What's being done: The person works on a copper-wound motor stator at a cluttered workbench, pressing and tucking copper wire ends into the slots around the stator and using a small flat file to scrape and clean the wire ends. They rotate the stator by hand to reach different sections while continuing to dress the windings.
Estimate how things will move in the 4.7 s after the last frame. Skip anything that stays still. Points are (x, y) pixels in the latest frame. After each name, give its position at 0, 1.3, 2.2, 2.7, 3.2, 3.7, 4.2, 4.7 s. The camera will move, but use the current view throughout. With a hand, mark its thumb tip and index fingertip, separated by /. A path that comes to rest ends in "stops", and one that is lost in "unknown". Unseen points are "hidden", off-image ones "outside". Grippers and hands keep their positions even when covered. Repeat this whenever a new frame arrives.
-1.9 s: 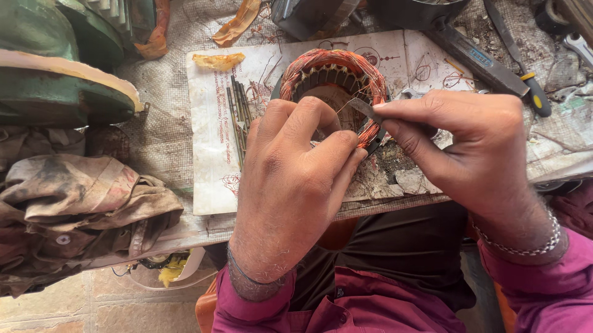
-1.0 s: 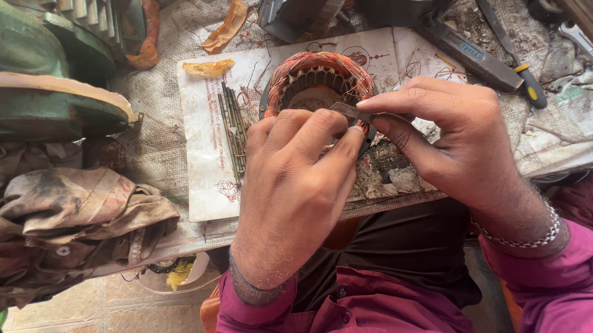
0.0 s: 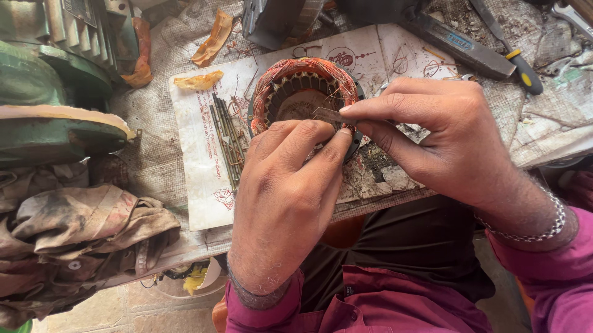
copper-wound motor stator: (306, 111) (306, 111) (307, 112) (306, 112) (301, 114) (293, 115) (290, 117) (296, 114)
small flat metal file: (334, 117) (338, 118) (341, 117) (342, 115) (343, 123) (343, 132) (343, 147) (340, 150)
left hand: (338, 167)/(347, 131) (336, 167)/(348, 128) (335, 169)/(347, 130) (334, 168)/(346, 133) (335, 157)/(328, 129) (324, 165)/(310, 125) (313, 166)/(313, 139) (308, 158)/(315, 139)
right hand: (361, 130)/(347, 110) (368, 132)/(356, 113) (368, 137)/(352, 113) (370, 136)/(357, 114) (365, 135)/(352, 115) (363, 143)/(353, 119) (375, 160)/(357, 149) (370, 166)/(351, 155)

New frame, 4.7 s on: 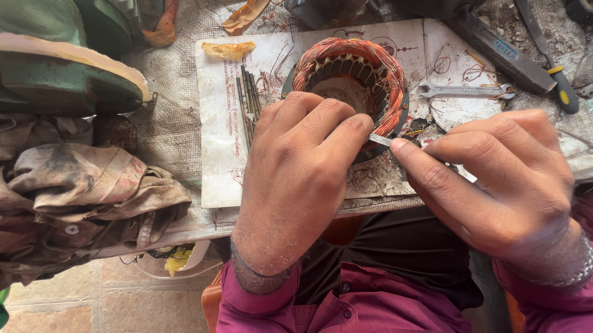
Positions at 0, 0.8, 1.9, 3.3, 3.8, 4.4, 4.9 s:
copper-wound motor stator: (346, 95) (346, 96) (338, 96) stops
left hand: (351, 144)/(362, 125) (350, 135)/(371, 118) (355, 142)/(364, 123) (361, 149)/(365, 131) (362, 153)/(361, 121) (363, 154)/(366, 134) (353, 156)/(363, 137)
right hand: (411, 161)/(398, 147) (420, 178)/(392, 148) (382, 156)/(388, 144) (398, 122)/(394, 128) (388, 136)/(400, 137) (392, 125)/(393, 129) (397, 126)/(395, 130)

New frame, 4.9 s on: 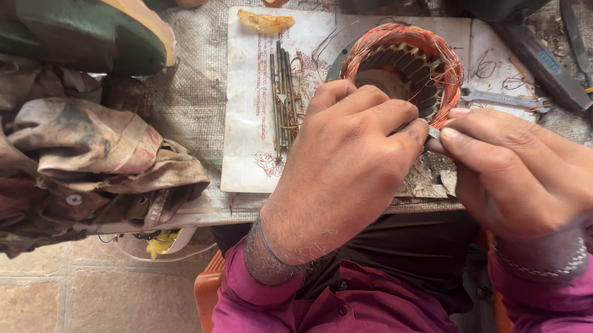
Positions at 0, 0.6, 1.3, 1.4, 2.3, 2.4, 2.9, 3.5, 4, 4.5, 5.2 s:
small flat metal file: (435, 133) (439, 129) (440, 131) (453, 135) (470, 137) (465, 134) (458, 133) (457, 134) (465, 133) (456, 134) (456, 138)
left hand: (405, 152)/(417, 132) (413, 147)/(427, 124) (422, 146)/(442, 106) (415, 151)/(437, 107) (431, 150)/(441, 125) (436, 148)/(448, 120) (429, 131)/(434, 108) (434, 128)/(434, 111) (434, 125)/(436, 108) (435, 131)/(429, 119) (440, 124)/(437, 112)
right hand: (453, 125)/(453, 128) (463, 118)/(458, 124) (465, 121)/(467, 129) (470, 140)/(488, 138) (477, 137)/(504, 135) (473, 135)/(498, 133) (464, 137)/(493, 139) (470, 131)/(491, 136) (476, 129)/(501, 137) (461, 138)/(490, 138) (465, 144)/(487, 137)

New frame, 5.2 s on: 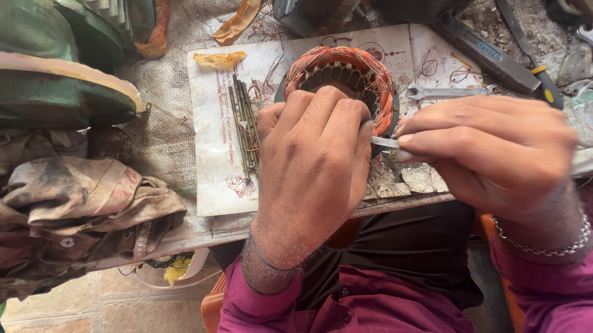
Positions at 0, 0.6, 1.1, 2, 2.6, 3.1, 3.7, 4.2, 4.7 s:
small flat metal file: (386, 142) (397, 123) (401, 115) (382, 114) stops
left hand: (372, 131)/(364, 122) (309, 130)/(298, 126) (310, 135)/(307, 118) (384, 145)/(385, 122) (386, 146)/(385, 124) (384, 149)/(389, 122) (378, 148)/(382, 125) (369, 152)/(363, 133) (369, 154)/(360, 139)
right hand: (397, 146)/(411, 138) (404, 126)/(424, 117) (419, 114)/(415, 98) (413, 113)/(393, 100) (404, 115)/(392, 101) (398, 120)/(390, 104) (396, 121)/(388, 108) (402, 131)/(388, 107) (405, 136)/(398, 115)

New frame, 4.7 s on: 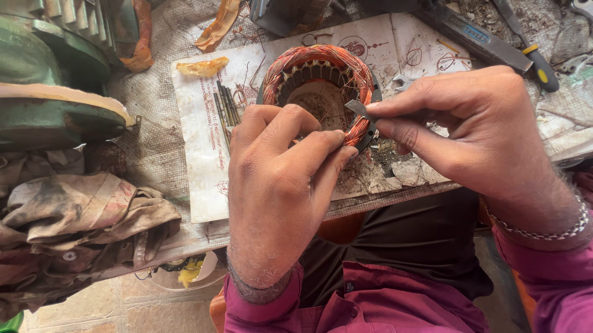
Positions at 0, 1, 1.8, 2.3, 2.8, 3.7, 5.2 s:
small flat metal file: (360, 110) (362, 114) (360, 116) (360, 112) (358, 120) (356, 119) (367, 135)
left hand: (350, 152)/(339, 138) (350, 152)/(339, 140) (351, 154)/(340, 139) (350, 152)/(339, 140) (349, 151)/(337, 141) (348, 155)/(325, 136) (356, 148)/(346, 101)
right hand: (388, 131)/(379, 110) (384, 135)/(376, 117) (385, 133)/(377, 115) (391, 127)/(381, 112) (384, 135)/(374, 120) (385, 133)/(375, 117) (392, 145)/(381, 131)

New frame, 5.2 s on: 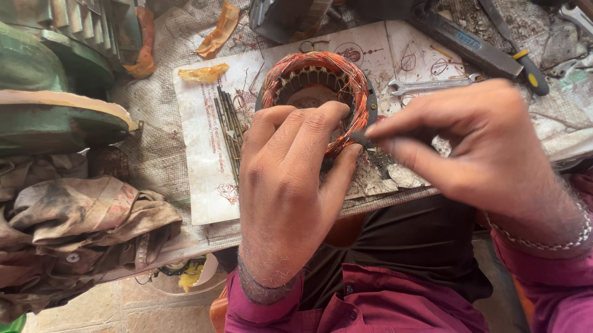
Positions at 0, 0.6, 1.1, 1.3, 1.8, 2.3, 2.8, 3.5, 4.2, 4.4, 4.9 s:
small flat metal file: (362, 138) (363, 116) (371, 103) (370, 122) (360, 143) (364, 123) (351, 126) (361, 123) (362, 128) (366, 119) (379, 93)
left hand: (351, 150)/(341, 105) (349, 153)/(340, 105) (340, 146)/(340, 122) (331, 138)/(330, 109) (309, 125)/(293, 100) (350, 150)/(337, 90) (347, 150)/(340, 102) (327, 124)/(316, 96) (323, 133)/(318, 81) (325, 132)/(323, 81) (332, 131)/(324, 83)
right hand: (386, 147)/(376, 134) (383, 131)/(378, 110) (386, 121)/(387, 103) (385, 137)/(383, 111) (385, 155)/(377, 136) (383, 130)/(384, 116) (370, 144)/(364, 127) (375, 137)/(374, 119) (384, 137)/(380, 124) (386, 122)/(385, 106) (388, 108)/(391, 95)

